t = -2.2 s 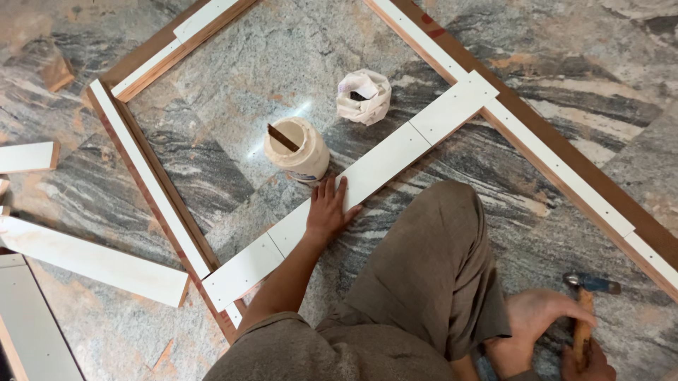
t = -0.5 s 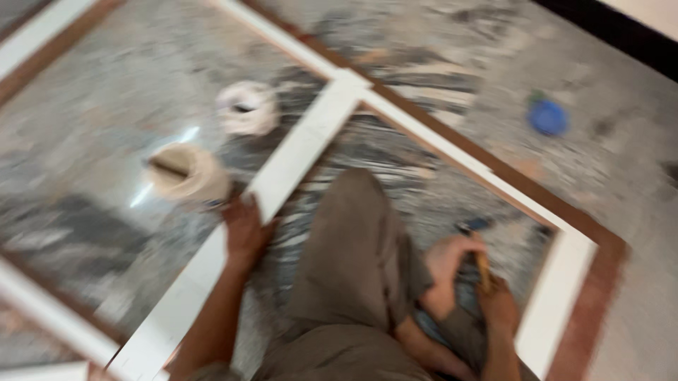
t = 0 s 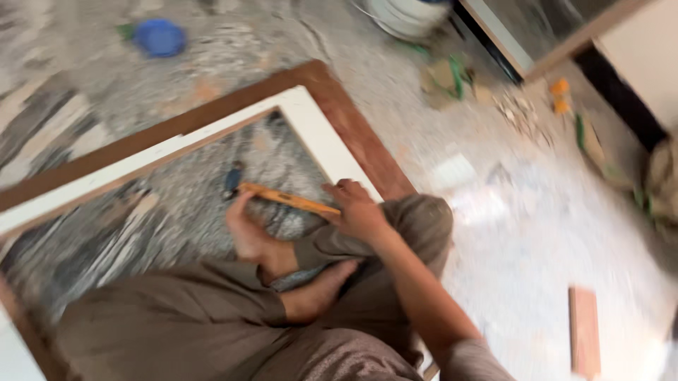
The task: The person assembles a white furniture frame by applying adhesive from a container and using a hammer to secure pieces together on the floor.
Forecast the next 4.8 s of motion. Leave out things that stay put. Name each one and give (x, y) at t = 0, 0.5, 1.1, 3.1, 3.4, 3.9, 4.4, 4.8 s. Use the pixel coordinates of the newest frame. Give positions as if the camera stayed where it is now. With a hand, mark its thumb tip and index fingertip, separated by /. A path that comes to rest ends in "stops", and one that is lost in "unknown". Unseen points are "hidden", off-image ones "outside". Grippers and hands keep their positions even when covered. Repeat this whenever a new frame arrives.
wooden-handled hammer with blue head: (291, 200) (291, 200) (291, 200) hidden outside outside outside outside
right hand: (326, 215)/(325, 186) (336, 223)/(360, 207) (387, 310)/(405, 294) unknown

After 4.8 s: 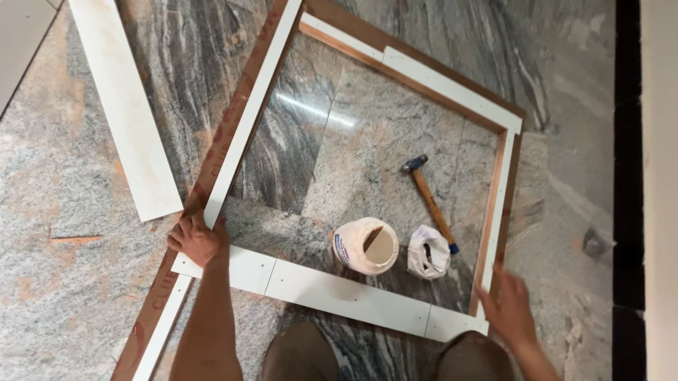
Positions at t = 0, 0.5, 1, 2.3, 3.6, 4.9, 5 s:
white glue jar with stick: (366, 246) (366, 246) (366, 246) (312, 165) (185, 86) stops
white plastic bag of nails: (428, 253) (428, 253) (428, 253) (428, 253) (429, 250) (97, 233) (97, 233)
left hand: (222, 219)/(203, 213) (226, 222)/(205, 209) (222, 225)/(195, 217) (169, 244)/(140, 271) (173, 244)/(147, 262) (175, 235)/(141, 257) (208, 214)/(173, 216)
right hand: (478, 288)/(495, 267) (449, 319)/(461, 305) (406, 309)/(420, 291) (316, 201)/(326, 176) (423, 247)/(434, 238) (418, 202)/(437, 195) (420, 202)/(432, 197)

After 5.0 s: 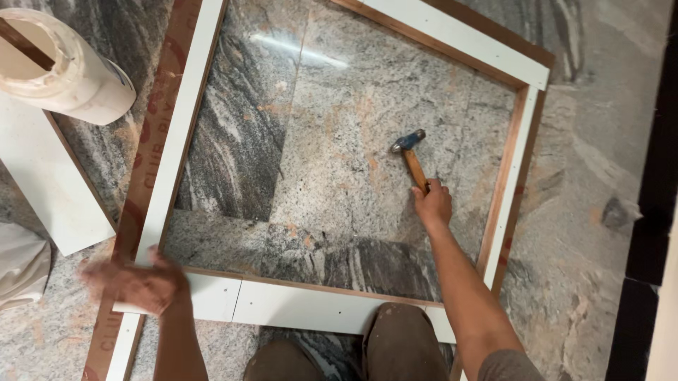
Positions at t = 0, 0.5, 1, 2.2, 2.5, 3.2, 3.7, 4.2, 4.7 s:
wooden-handled hammer with blue head: (418, 175) (394, 143) (394, 143) (394, 143) (394, 143) (394, 143) (394, 143) (399, 137) (357, 29)
white plastic bag of nails: (21, 265) (21, 265) (21, 265) (18, 273) (38, 277) (21, 289) (51, 279) stops
left hand: (135, 249)/(87, 259) (103, 167)/(113, 189) (105, 161)/(124, 183) (90, 151)/(104, 177) (88, 150)/(102, 176) (86, 144)/(99, 173) (124, 156)/(107, 186) (124, 154)/(132, 186) (119, 148)/(127, 182)
right hand: (413, 188)/(428, 180) (313, 167)/(319, 164) (279, 175)/(284, 172) outside outside (7, 243)/outside (7, 204)/(30, 204) (387, 156)/(415, 137) (354, 50)/(364, 43)

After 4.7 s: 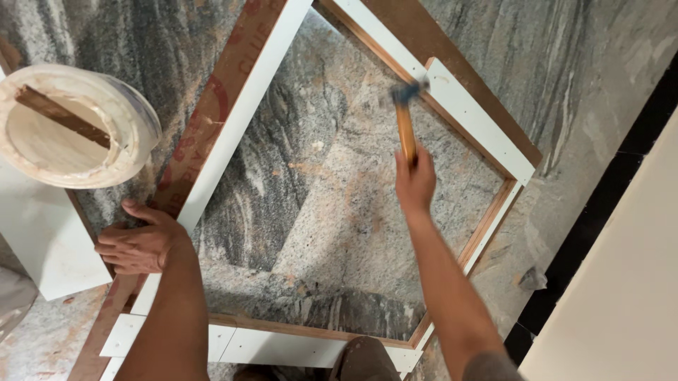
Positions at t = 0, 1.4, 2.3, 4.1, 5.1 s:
wooden-handled hammer with blue head: (408, 141) (394, 50) (382, 25) (625, 84) (329, 166)
left hand: (122, 200)/(123, 232) (145, 219)/(128, 239) (137, 211)/(117, 235) (264, 340)/(257, 380) (219, 219)/(194, 213)
right hand: (397, 155)/(406, 146) (380, 67)/(405, 31) (371, 65)/(391, 27) (586, 100)/(600, 61) (333, 160)/(317, 140)

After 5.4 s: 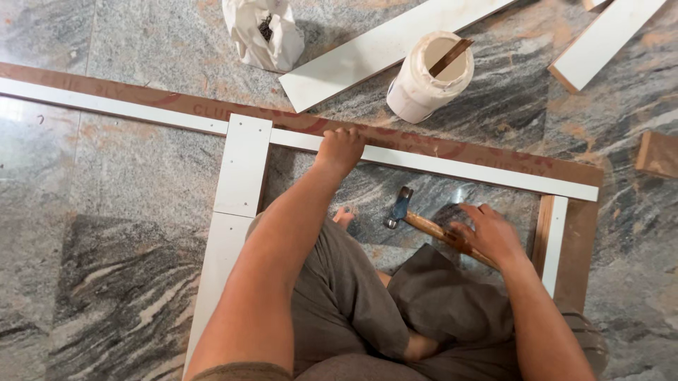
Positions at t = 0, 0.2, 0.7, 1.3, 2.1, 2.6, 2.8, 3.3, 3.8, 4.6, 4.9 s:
narrow white-faced plywood strip: (434, 165) (434, 165) (423, 164) (414, 164) stops
left hand: (354, 149)/(354, 140) (357, 147)/(355, 141) (345, 149)/(343, 145) (339, 148)/(339, 144) (336, 147)/(334, 145) (337, 147)/(340, 141) (338, 149)/(340, 143) (338, 149)/(337, 139) (340, 150)/(341, 142) (339, 150)/(339, 140) (339, 144)/(339, 140)
right hand: (455, 226)/(463, 205) (461, 228)/(471, 208) (502, 197)/(517, 166) (504, 182)/(502, 170) (499, 185)/(499, 164) (503, 183)/(502, 164) (501, 184)/(501, 163) (501, 183)/(502, 161) (528, 185)/(525, 191) (528, 185)/(545, 190) (516, 188)/(521, 166)

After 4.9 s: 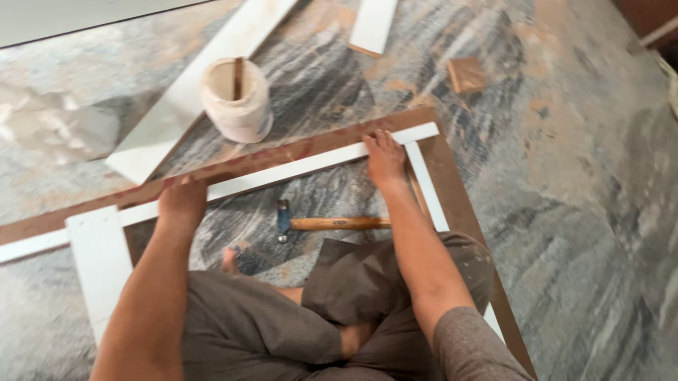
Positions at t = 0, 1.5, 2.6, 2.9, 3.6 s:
narrow white-faced plywood strip: (284, 171) (264, 150) (216, 153) (200, 166) (236, 138)
left hand: (199, 190)/(198, 186) (89, 151)/(98, 150) (121, 133)/(134, 135) (113, 141)/(128, 138) (101, 137)/(117, 138)
right hand: (374, 153)/(365, 134) (347, 142)/(347, 116) (247, 182)/(248, 151) (143, 231)/(135, 192) (205, 229)/(190, 190)

